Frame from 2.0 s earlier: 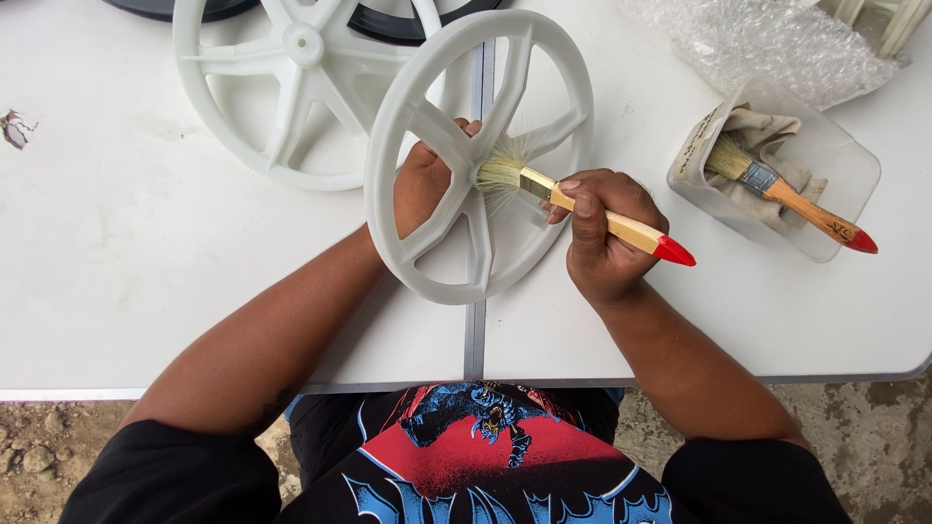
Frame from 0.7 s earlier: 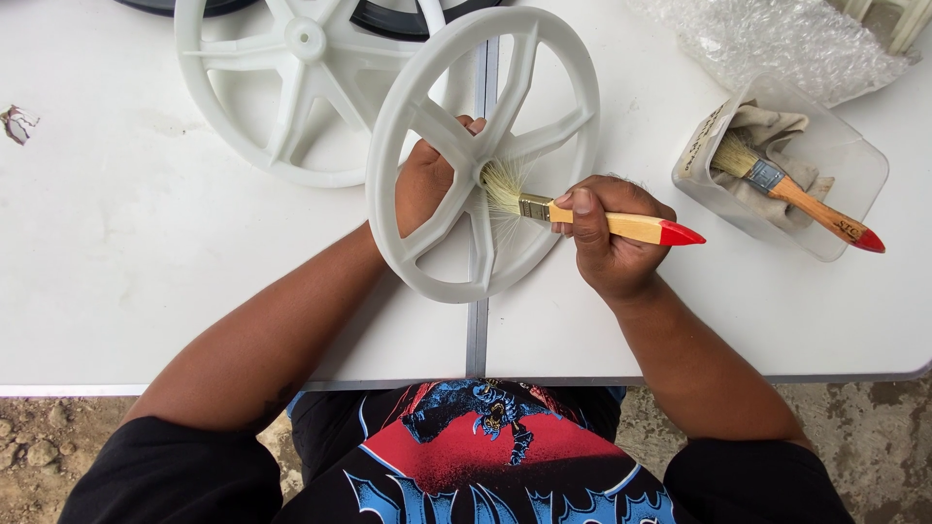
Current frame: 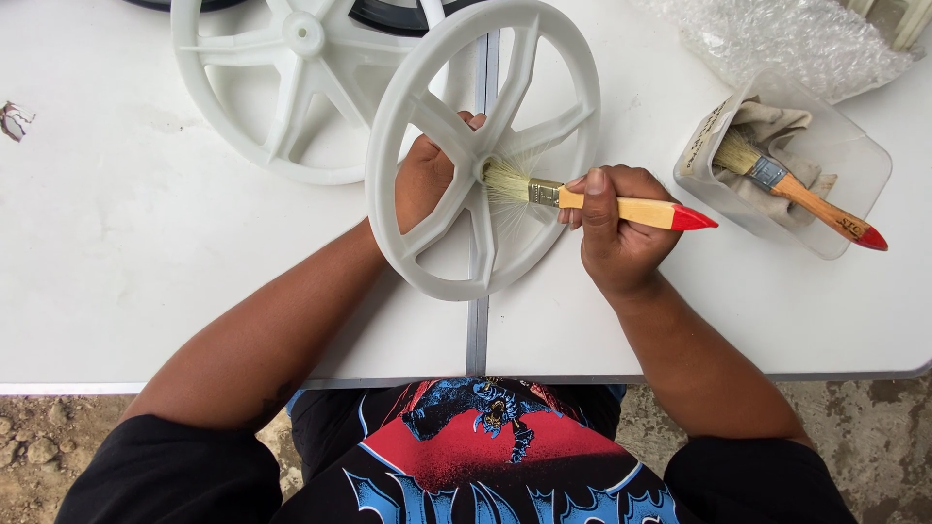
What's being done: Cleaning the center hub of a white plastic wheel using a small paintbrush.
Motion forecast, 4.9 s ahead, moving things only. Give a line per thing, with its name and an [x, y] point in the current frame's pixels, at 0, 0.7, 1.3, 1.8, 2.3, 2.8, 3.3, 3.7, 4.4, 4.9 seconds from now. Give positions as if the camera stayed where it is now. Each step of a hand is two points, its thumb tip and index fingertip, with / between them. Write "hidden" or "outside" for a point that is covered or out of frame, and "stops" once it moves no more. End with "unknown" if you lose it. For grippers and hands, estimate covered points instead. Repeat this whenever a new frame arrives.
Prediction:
light wooden paintbrush with red tip: [597, 202] [585, 214] [579, 217] [585, 209] [585, 217] [589, 199] [582, 211] [576, 222] [585, 204] [569, 228]
right hand: [598, 180]/[579, 190] [580, 195]/[571, 199] [565, 200]/[558, 202] [570, 197]/[564, 198] [565, 203]/[555, 197] [572, 195]/[566, 189] [557, 216]/[553, 201] [547, 233]/[545, 212] [559, 218]/[558, 192] [537, 242]/[535, 211]

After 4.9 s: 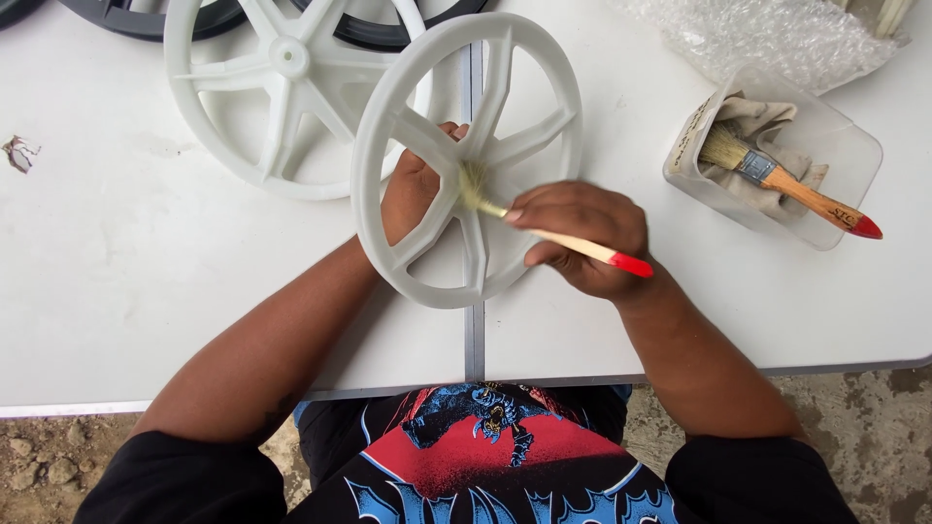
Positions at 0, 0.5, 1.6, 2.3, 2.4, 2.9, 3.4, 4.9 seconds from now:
light wooden paintbrush with red tip: [553, 233] [554, 242] [569, 216] [585, 205] [584, 193] [601, 191] [594, 195] [594, 196]
right hand: [522, 247]/[521, 218] [529, 251]/[521, 235] [542, 219]/[540, 207] [558, 202]/[551, 194] [562, 189]/[555, 192] [585, 189]/[574, 177] [571, 188]/[562, 188] [577, 195]/[564, 186]

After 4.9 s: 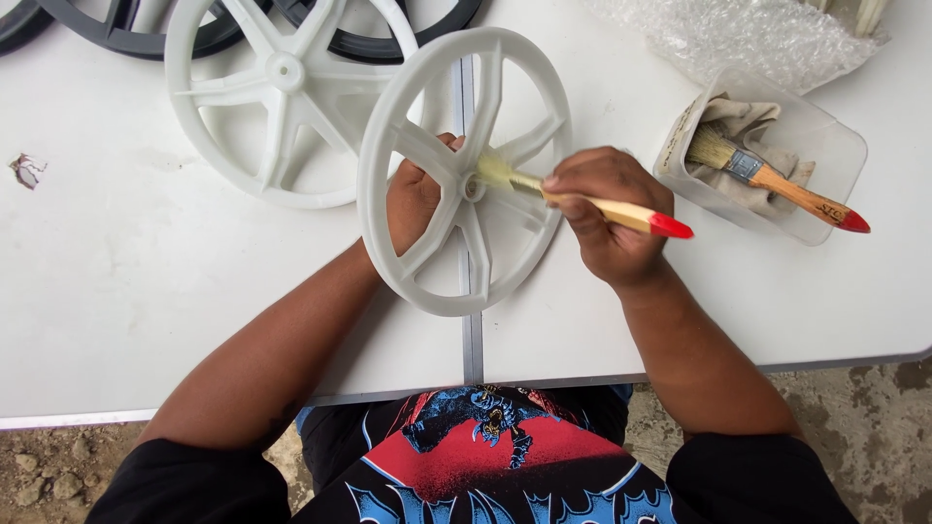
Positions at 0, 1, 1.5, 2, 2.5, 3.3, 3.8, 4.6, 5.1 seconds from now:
light wooden paintbrush with red tip: [582, 199] [570, 194] [565, 210] [554, 233] [557, 229] [565, 227] [546, 248] [553, 250] [549, 263]
right hand: [566, 198]/[554, 191] [546, 202]/[542, 189] [540, 214]/[536, 198] [526, 238]/[521, 225] [529, 240]/[524, 222] [540, 236]/[534, 220] [527, 252]/[519, 231] [521, 258]/[519, 248] [533, 273]/[522, 257]

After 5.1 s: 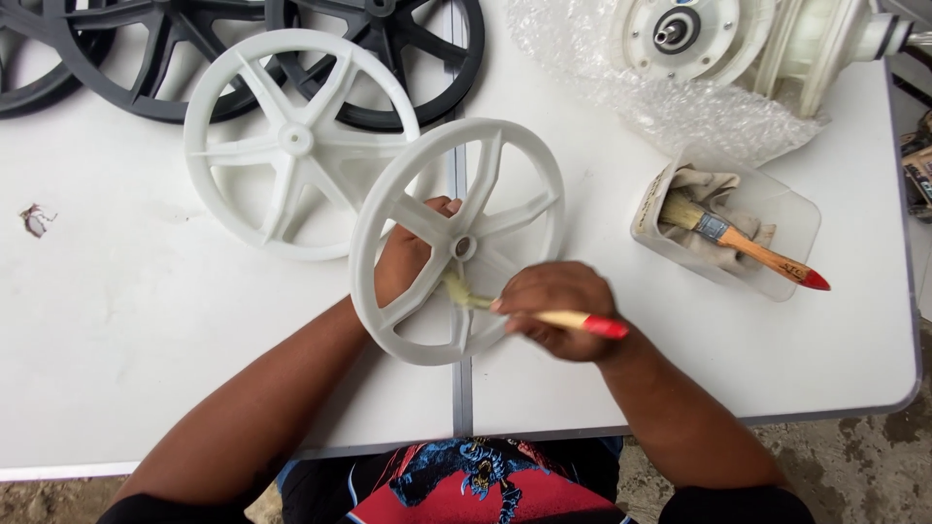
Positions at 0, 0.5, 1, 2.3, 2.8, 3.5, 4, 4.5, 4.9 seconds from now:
white plastic spoked wheel: [459, 243] [460, 237] [461, 227] stops
light wooden paintbrush with red tip: [536, 313] [557, 254] [546, 287] [552, 259] [546, 276] [560, 246] [571, 245] [574, 223] [573, 215]
left hand: [456, 207]/[462, 233] [451, 200]/[448, 240] [443, 197]/[454, 227] [445, 195]/[462, 204] [440, 186]/[456, 202] [448, 183]/[461, 199] stops
right hand: [521, 323]/[510, 307] [529, 263]/[526, 257] [515, 284]/[515, 279] [524, 261]/[526, 261] [518, 276]/[513, 275] [534, 246]/[531, 242] [541, 238]/[540, 240] [556, 211]/[543, 220] [568, 193]/[549, 208]

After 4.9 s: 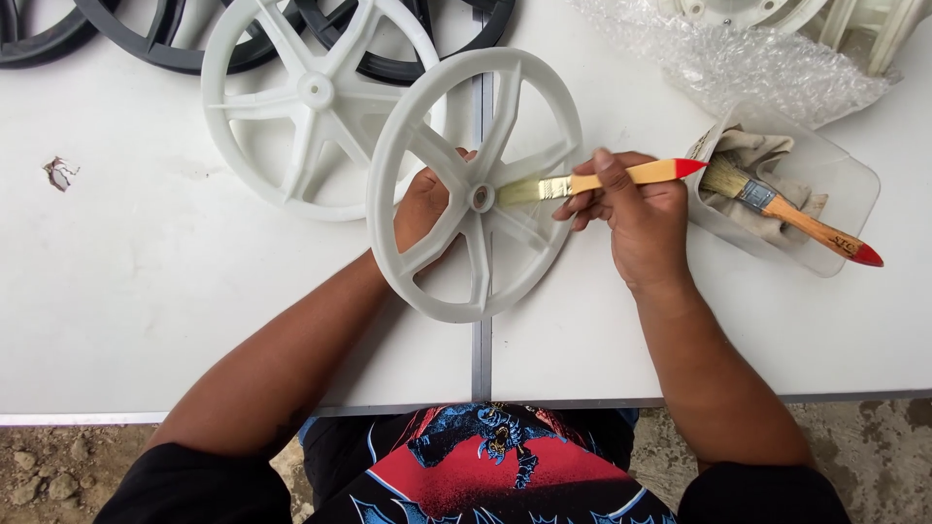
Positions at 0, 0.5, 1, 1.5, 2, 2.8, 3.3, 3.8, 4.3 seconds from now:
light wooden paintbrush with red tip: [600, 180] [606, 178] [601, 175] [590, 184] [604, 179] [603, 178] [659, 177] [618, 188] [628, 198]
left hand: [469, 148]/[480, 170] [469, 152]/[479, 174] [468, 150]/[478, 175] [469, 152]/[478, 178] [467, 153]/[475, 182] [466, 156]/[471, 187] [468, 164]/[477, 183] [476, 163]/[488, 168] [473, 165]/[484, 169]
right hand: [597, 156]/[575, 172] [604, 154]/[583, 167] [605, 149]/[582, 167] [606, 152]/[582, 166] [621, 151]/[593, 165] [609, 157]/[588, 161] [682, 148]/[642, 166] [615, 165]/[592, 181] [621, 169]/[600, 196]

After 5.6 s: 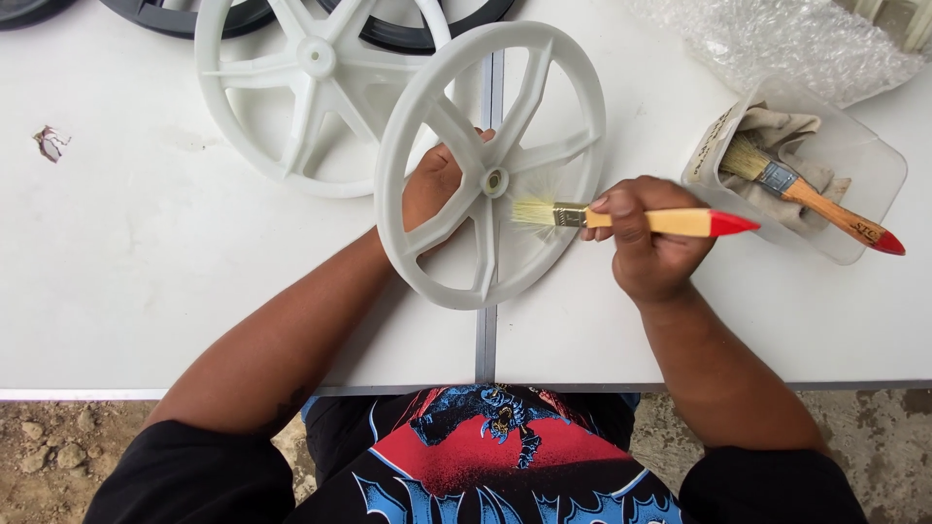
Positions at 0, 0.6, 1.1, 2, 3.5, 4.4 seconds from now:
light wooden paintbrush with red tip: [635, 220] [572, 272] [557, 293] [595, 256] [592, 206] [597, 204]
right hand: [614, 197]/[597, 212] [535, 282]/[544, 258] [522, 309]/[534, 275] [573, 248]/[565, 244] [570, 198]/[562, 196] [571, 196]/[566, 210]

